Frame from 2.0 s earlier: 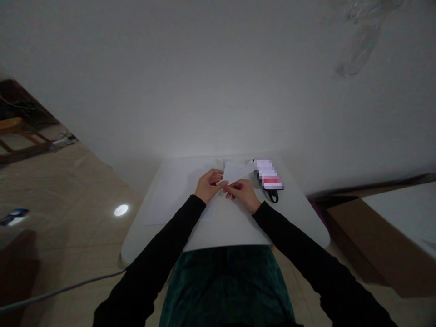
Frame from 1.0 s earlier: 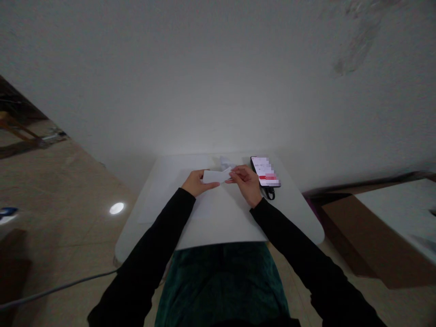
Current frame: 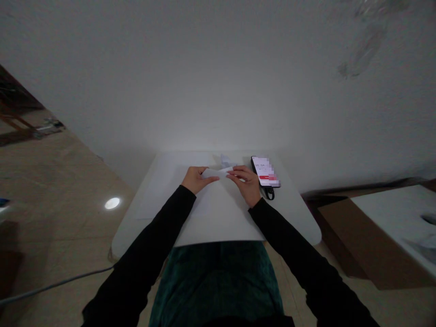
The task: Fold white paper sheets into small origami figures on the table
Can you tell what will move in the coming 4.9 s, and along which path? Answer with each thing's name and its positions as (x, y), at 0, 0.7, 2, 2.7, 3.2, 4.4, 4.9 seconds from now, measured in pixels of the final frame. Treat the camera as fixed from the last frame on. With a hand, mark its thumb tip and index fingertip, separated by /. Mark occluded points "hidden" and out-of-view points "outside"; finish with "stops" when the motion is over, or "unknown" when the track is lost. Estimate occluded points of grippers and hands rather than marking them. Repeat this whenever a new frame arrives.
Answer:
folded white paper: (217, 173) (219, 170) (222, 165) (219, 171) (221, 168) (221, 162) (218, 163)
right hand: (229, 176)/(228, 173) (233, 172)/(233, 174) (240, 169)/(240, 169) (238, 173)/(234, 173) (237, 172)/(238, 172) (236, 170)/(243, 165) (229, 176)/(232, 167)

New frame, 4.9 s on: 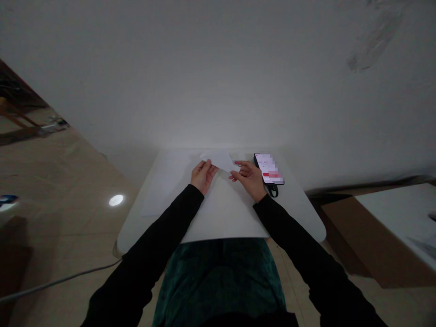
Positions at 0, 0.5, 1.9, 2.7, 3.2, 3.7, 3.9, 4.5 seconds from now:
left hand: (212, 160)/(209, 164) (226, 165)/(223, 162) (221, 159)/(229, 162) (234, 163)/(235, 168) (235, 165)/(237, 167) (235, 165)/(232, 172) (235, 164)/(233, 174) (224, 156)/(225, 163)
right hand: (232, 172)/(236, 164) (229, 172)/(232, 168) (240, 165)/(240, 165) (241, 164)/(233, 168) (239, 165)/(233, 167) (238, 166)/(238, 175) (237, 168)/(236, 174) (239, 167)/(240, 170)

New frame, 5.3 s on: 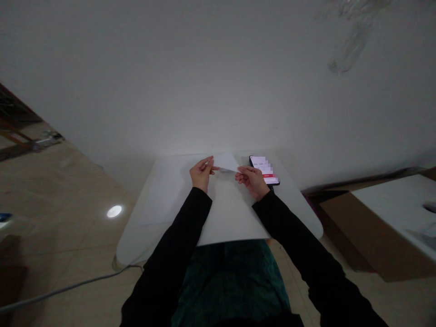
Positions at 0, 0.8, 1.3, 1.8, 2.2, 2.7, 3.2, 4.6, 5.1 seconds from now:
folded white paper: (224, 162) (224, 161) (223, 162) (219, 167) (216, 168) (214, 160) (202, 164) (212, 177) (216, 175)
left hand: (214, 160)/(213, 157) (213, 161)/(210, 158) (213, 161)/(211, 158) (203, 159)/(207, 156) (198, 162)/(201, 160) (210, 161)/(211, 152) (199, 159)/(202, 152) (209, 172)/(211, 168) (214, 172)/(216, 163)
right hand: (238, 169)/(239, 170) (237, 167)/(237, 169) (237, 167)/(235, 172) (225, 179)/(224, 184) (222, 180)/(221, 186) (218, 175)/(215, 180) (209, 178)/(208, 183) (216, 178)/(213, 171) (224, 172)/(216, 165)

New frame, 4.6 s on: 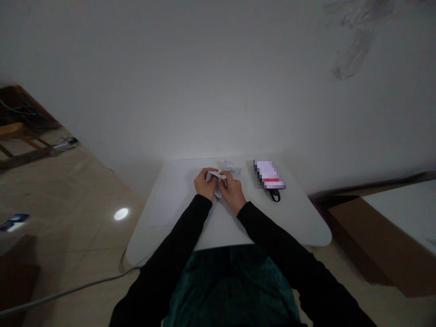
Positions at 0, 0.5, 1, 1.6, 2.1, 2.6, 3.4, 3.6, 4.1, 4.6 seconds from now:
folded white paper: (217, 181) (221, 179) (223, 180) (222, 182) (224, 186) (226, 184) (229, 177) (227, 179) (217, 181) (218, 185)
left hand: (215, 176)/(216, 171) (220, 176)/(221, 167) (225, 174)/(223, 170) (227, 179)/(227, 174) (225, 175)/(223, 185) (223, 172)/(224, 179) (222, 171)/(222, 178) (225, 173)/(225, 173) (210, 169)/(211, 169) (214, 168)/(213, 180)
right hand: (222, 181)/(218, 174) (230, 175)/(222, 168) (230, 178)/(220, 172) (225, 172)/(224, 170) (227, 171)/(226, 173) (228, 169)/(236, 183) (237, 164)/(241, 178) (234, 166)/(238, 179) (218, 178)/(223, 186) (222, 174)/(224, 181)

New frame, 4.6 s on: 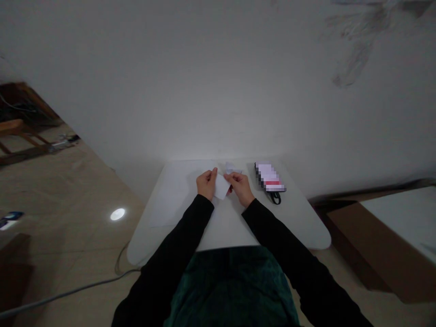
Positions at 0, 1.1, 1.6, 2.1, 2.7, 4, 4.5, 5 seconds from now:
folded white paper: (221, 186) (221, 183) (221, 183) (222, 185) (225, 179) (223, 175) (216, 174) (211, 182)
left hand: (217, 169)/(215, 181) (222, 172)/(217, 180) (221, 172)/(216, 179) (223, 173)/(217, 179) (225, 174)/(224, 173) (223, 172)/(222, 175) (214, 169)/(209, 164) (215, 174)/(206, 173)
right hand: (225, 175)/(227, 182) (226, 176)/(226, 183) (228, 174)/(225, 181) (227, 175)/(227, 182) (234, 171)/(231, 177) (232, 171)/(231, 168) (232, 171)/(227, 168) (220, 189)/(218, 172)

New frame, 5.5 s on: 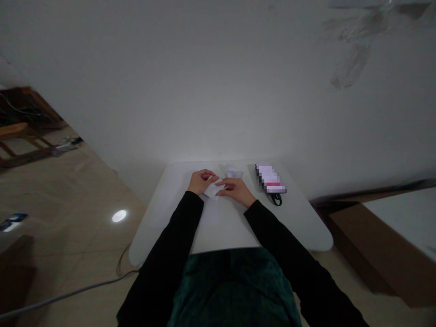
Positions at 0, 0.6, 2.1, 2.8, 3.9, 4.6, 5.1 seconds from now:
folded white paper: (214, 189) (221, 177) (219, 182) (224, 177) (221, 177) (221, 179) (222, 184)
right hand: (218, 194)/(216, 186) (228, 176)/(225, 176) (224, 179)/(226, 179) (229, 174)/(235, 179) (227, 180)/(227, 176) (231, 175)/(230, 183) (225, 179)/(232, 190)

